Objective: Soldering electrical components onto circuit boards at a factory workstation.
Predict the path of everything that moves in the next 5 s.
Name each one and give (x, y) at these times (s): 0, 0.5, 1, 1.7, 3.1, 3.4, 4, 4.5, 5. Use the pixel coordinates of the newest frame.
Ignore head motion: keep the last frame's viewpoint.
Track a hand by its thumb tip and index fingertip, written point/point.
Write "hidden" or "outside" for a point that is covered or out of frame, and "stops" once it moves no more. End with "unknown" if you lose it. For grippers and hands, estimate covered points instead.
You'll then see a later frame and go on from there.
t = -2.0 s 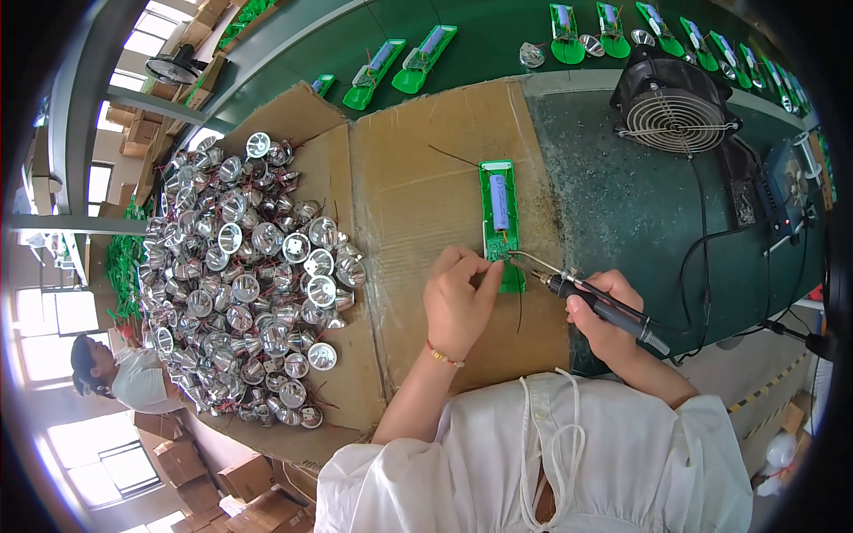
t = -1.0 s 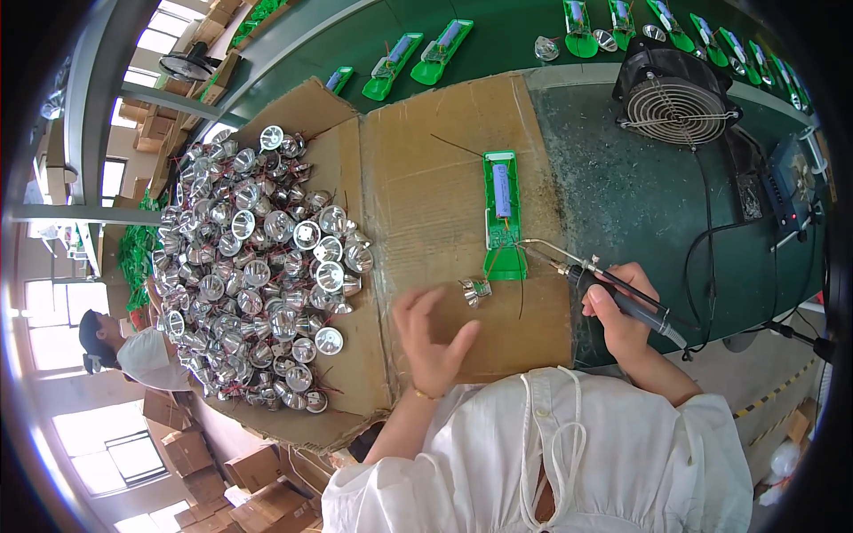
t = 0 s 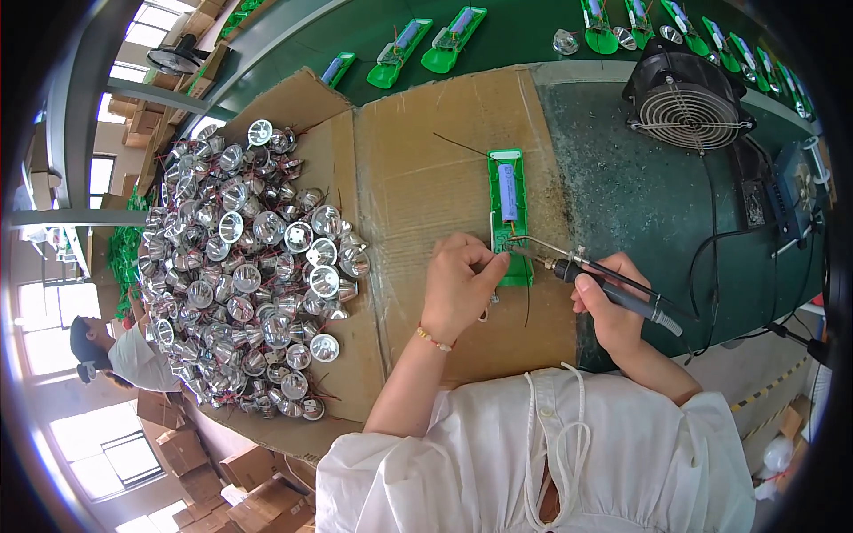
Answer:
soldering iron with solder feeder: (608, 288) (628, 288) (642, 279) (648, 272) (612, 307) (606, 300) (614, 298) (616, 301) (625, 301)
green housing with battery and circuit board: (509, 217) (511, 217) (548, 42) (569, 27) stops
green housing with battery and circuit board: (453, 40) (453, 40) (453, 40) (492, 196) (505, 238) stops
silver LED reflector with wires: (489, 305) (490, 306) (532, 101) (534, 52) stops
left hand: (501, 259)/(493, 267) (500, 259)/(489, 268) (499, 75)/(484, 84) (491, 243)/(474, 247) (488, 275)/(481, 282) (489, 271)/(481, 278) stops
right hand: (582, 276)/(590, 275) (609, 273)/(614, 269) (615, 260)/(623, 260) (624, 250)/(627, 249) (584, 299)/(594, 293) (576, 289)/(586, 285) (588, 287)/(595, 283) (586, 290)/(595, 288) (602, 288)/(609, 282)

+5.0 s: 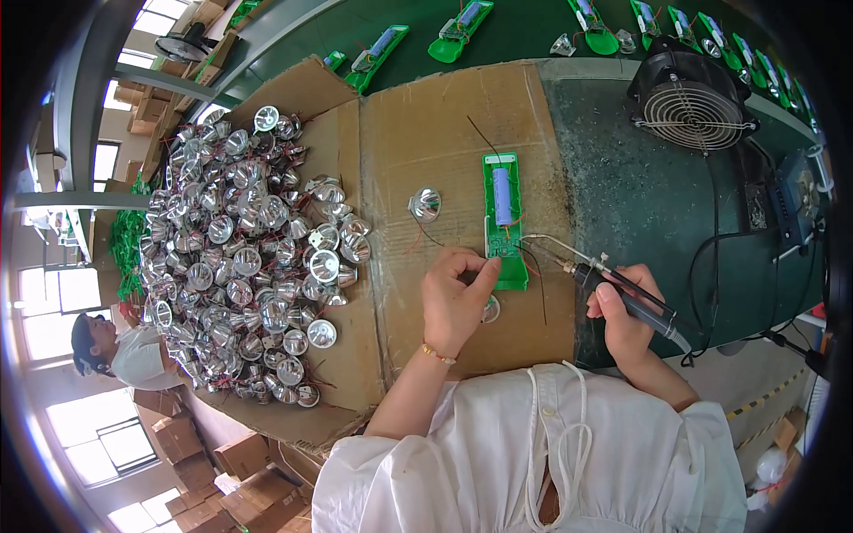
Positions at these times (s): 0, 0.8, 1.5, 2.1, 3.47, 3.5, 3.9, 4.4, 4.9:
soldering iron with solder feeder: (626, 297) (643, 280) (650, 279) (630, 301) (610, 286) (610, 286) (621, 292) (623, 296) (611, 293)
green housing with battery and circuit board: (504, 220) (594, 19) stops
green housing with battery and circuit board: (460, 31) (480, 18) (506, 209) stops
silver LED reflector with wires: (489, 309) (585, 59) stops
silver LED reflector with wires: (425, 204) (425, 204) (425, 204) (479, 295) (494, 296) (494, 297) (495, 296) hidden hidden
left hand: (493, 260)/(485, 266) (486, 27)/(455, 7) (380, 238)/(372, 215) (482, 258)/(477, 256) (496, 245)/(489, 253) (495, 245)/(489, 253) (496, 243)/(490, 251) (489, 243)/(484, 246) (502, 249)/(494, 251)
right hand: (603, 283)/(610, 277) (617, 258)/(625, 260) (624, 255)/(628, 257) (601, 285)/(610, 279) (581, 269)/(589, 268) (580, 269)/(588, 268) (591, 273)/(598, 270) (596, 277)/(604, 274) (580, 281)/(590, 276)

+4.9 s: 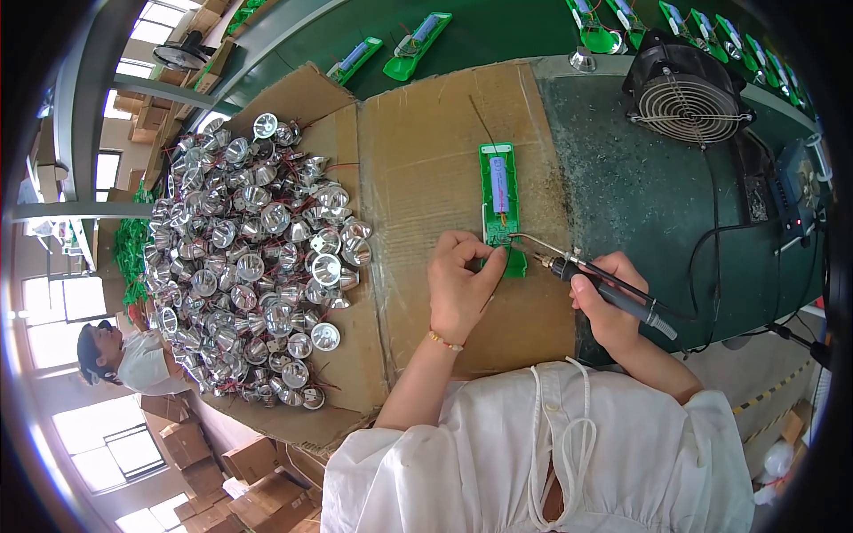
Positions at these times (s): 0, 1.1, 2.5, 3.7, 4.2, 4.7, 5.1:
soldering iron with solder feeder: (608, 289) (648, 269) (663, 273) (613, 286) (621, 288) (625, 286) (614, 281)
green housing with battery and circuit board: (501, 211) (532, 59) (552, 20) stops
green housing with battery and circuit board: (417, 47) (417, 47) (417, 47) (503, 209) stops
silver LED reflector with wires: hidden (512, 132) (536, 48) stops
left hand: (499, 249)/(490, 252) (498, 92)/(488, 97) (394, 178)/(392, 175) (490, 249)/(486, 255) stops
right hand: (577, 278)/(587, 273) (623, 250)/(630, 249) (636, 247)/(641, 249) (582, 272)/(592, 269) (591, 273)/(599, 269) (594, 269)/(602, 266) (583, 266)/(591, 265)

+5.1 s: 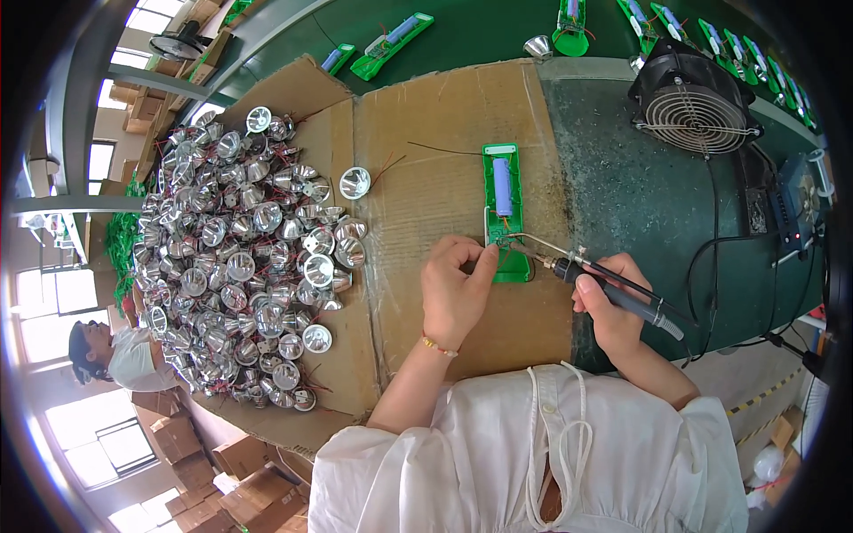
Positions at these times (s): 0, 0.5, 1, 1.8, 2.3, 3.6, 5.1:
soldering iron with solder feeder: (614, 290) (611, 289) (636, 292) (645, 282) (648, 277) (601, 277) (625, 282)
green housing with battery and circuit board: (505, 213) (504, 213) (512, 209) (527, 15) stops
green housing with battery and circuit board: (392, 45) (392, 45) (392, 45) (411, 41) (491, 201) stops
silver LED reflector with wires: (355, 183) (355, 183) (355, 183) (355, 183) (355, 183) hidden (460, 256)
left hand: (491, 247)/(483, 255) (489, 246)/(483, 256) (486, 248)/(477, 260) (392, 75)/(381, 69) (427, 207)/(400, 202) (476, 236)/(470, 242) (484, 240)/(477, 242)
right hand: (583, 275)/(592, 274) (579, 272)/(588, 273) (608, 271)/(616, 269) (613, 259)/(620, 258) (621, 253)/(626, 255) (568, 259)/(576, 258) (595, 261)/(601, 261)

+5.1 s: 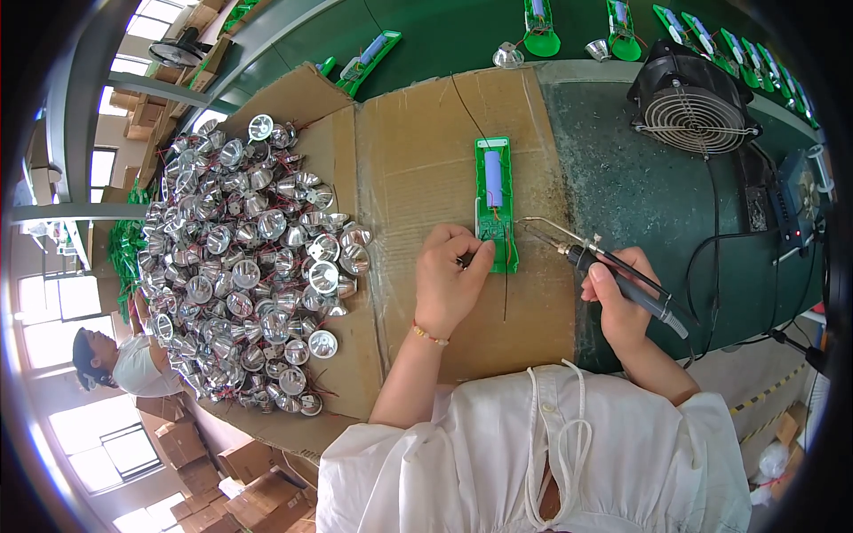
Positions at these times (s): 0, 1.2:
green housing with battery and circuit board: (496, 205) (453, 25)
green housing with battery and circuit board: (367, 64) (394, 63)
silver LED reflector with wires: (464, 260) (424, 59)
left hand: (487, 244)/(481, 246) (388, 84)/(362, 62)
right hand: (597, 264)/(603, 263) (608, 252)/(616, 252)

